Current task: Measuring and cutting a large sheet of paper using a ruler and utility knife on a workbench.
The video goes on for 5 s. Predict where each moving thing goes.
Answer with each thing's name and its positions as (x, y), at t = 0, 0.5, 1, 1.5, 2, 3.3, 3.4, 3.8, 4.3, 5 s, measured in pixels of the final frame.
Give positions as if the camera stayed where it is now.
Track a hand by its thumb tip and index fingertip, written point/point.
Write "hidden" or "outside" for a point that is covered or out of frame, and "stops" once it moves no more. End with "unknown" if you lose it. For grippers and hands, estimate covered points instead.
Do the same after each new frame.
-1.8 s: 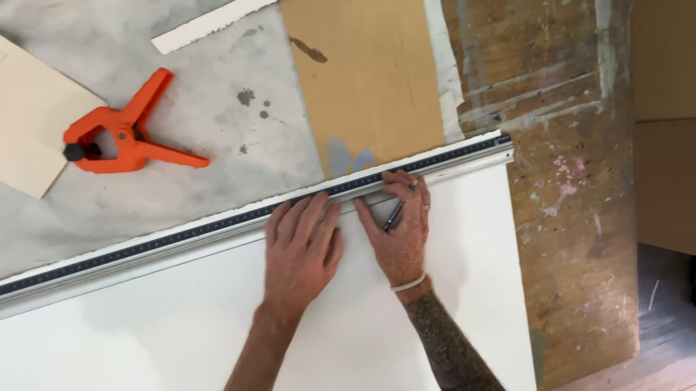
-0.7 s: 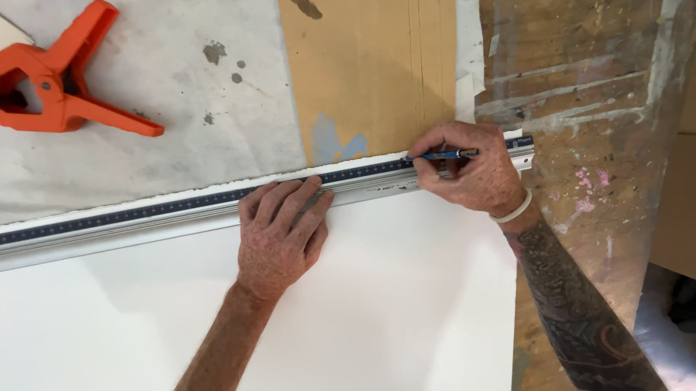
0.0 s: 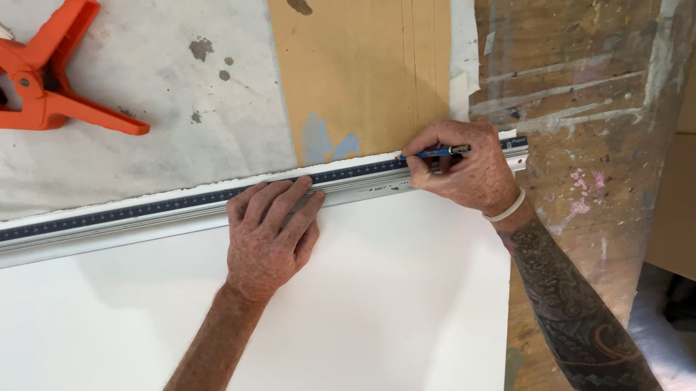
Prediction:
long metal ruler: (239, 207) (241, 208) (238, 208) (235, 209) (242, 208) (254, 225) (293, 239) (347, 297) (390, 349) (364, 310)
blue mechanical pencil: (437, 152) (437, 153) (437, 152) (436, 152) (456, 166) outside outside outside outside outside
left hand: (311, 210)/(323, 196) (312, 210)/(324, 196) (312, 210)/(324, 196) (311, 211)/(323, 197) (310, 216)/(320, 201) (263, 297)/(272, 282) (325, 372)/(340, 348) outside (402, 326)/(400, 340) (397, 278)/(363, 252)
right hand: (407, 152)/(405, 150) (405, 153)/(404, 152) (405, 152)/(404, 150) (402, 152)/(403, 148) (428, 154)/(410, 149) outside outside outside outside outside

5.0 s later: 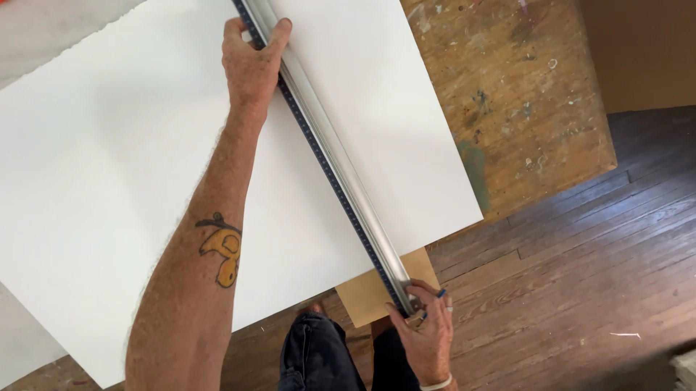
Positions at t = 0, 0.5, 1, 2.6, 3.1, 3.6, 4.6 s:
long metal ruler: (304, 114) (314, 114) (316, 122) (316, 122) (316, 122) (306, 102) (302, 100)
blue mechanical pencil: (428, 303) (434, 302) (473, 204) (471, 192) hidden hidden hidden
tan cardboard strip: (375, 293) (375, 293) (375, 293) (375, 293) (375, 293) (391, 293) (394, 271)
left hand: (285, 22)/(263, 27) (243, 40)/(216, 15) (33, 261)/(7, 286) unknown
right hand: (386, 305)/(406, 288) (393, 301)/(416, 280) (448, 197)/(465, 174) (437, 194)/(457, 174) (441, 303)/(446, 288) (423, 279)/(409, 275) (418, 260)/(408, 250)

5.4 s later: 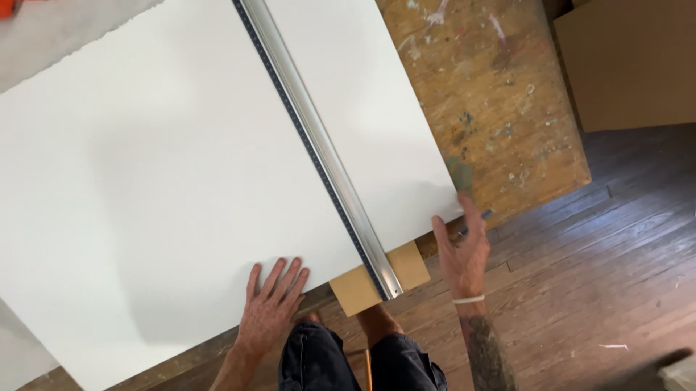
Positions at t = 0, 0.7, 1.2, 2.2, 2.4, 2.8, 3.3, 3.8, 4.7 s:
long metal ruler: (309, 125) (309, 125) (309, 125) (323, 161) (324, 162) (326, 163) (326, 165) (309, 129) (305, 133)
blue mechanical pencil: (475, 223) (478, 217) (476, 217) (421, 275) (417, 271) (415, 270) (415, 270) (413, 272) (409, 276)
large white paper sheet: (201, 168) (191, 163) (169, 181) (186, 184) stops
left hand: (303, 290)/(308, 267) (76, 335)/(52, 358) outside/(33, 363) (384, 313)/(370, 258) (387, 301)/(376, 250) (390, 300)/(379, 248) (391, 300)/(380, 249) (395, 305)/(377, 249) (393, 304)/(373, 252)
right hand: (438, 219)/(461, 195) (447, 215)/(454, 195) (443, 214)/(453, 193) (395, 302)/(387, 264) (391, 296)/(381, 266) (392, 290)/(382, 265) (391, 289)/(381, 266) (393, 296)/(382, 264) (396, 295)/(377, 271)

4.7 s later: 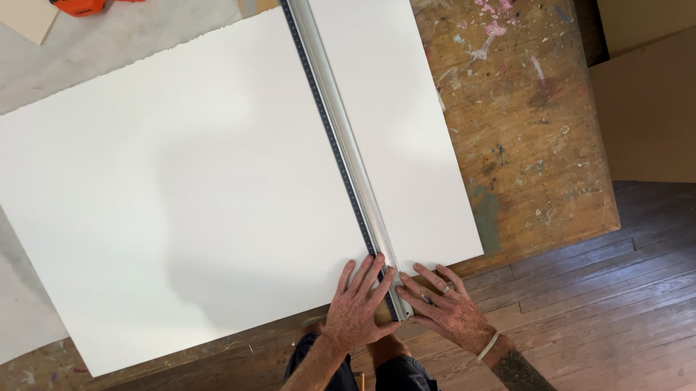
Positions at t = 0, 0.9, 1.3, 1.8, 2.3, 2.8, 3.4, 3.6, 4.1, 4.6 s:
long metal ruler: (343, 147) (342, 146) (343, 148) (348, 152) (352, 166) (349, 159) (345, 150) (346, 151) (351, 163) (352, 164)
blue mechanical pencil: (427, 299) (427, 298) (426, 298) (440, 297) (438, 295) (437, 296) (435, 298) (435, 298) (441, 295) (453, 291)
right hand: (411, 316)/(397, 289) (410, 316)/(396, 288) (410, 316)/(396, 288) (410, 317)/(408, 283) (413, 312)/(404, 286) (413, 316)/(407, 285) (410, 317)/(405, 285) (410, 315)/(406, 284) (414, 313)/(407, 288) (431, 303)/(424, 278)

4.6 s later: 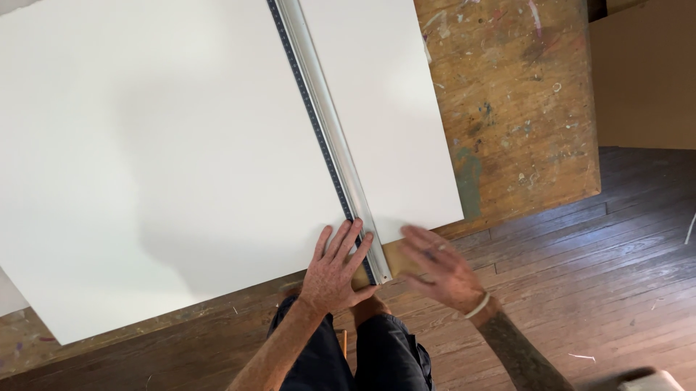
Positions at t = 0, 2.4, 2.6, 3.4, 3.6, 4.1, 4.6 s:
long metal ruler: (324, 122) (334, 62) (321, 92) (326, 121) (324, 125) (323, 120) (322, 99)
blue mechanical pencil: (426, 254) (492, 128) stops
orange spring clamp: hidden (483, 185) (456, 248) outside (375, 331) (363, 293) (376, 287)
left hand: (381, 284)/(375, 234) (368, 251)/(369, 239) (359, 246)/(368, 236) (342, 236)/(371, 228) (337, 235)/(368, 226) (340, 234)/(363, 230) (348, 235)/(373, 232)
right hand: (404, 266)/(397, 242) (483, 227)/(492, 213) unknown

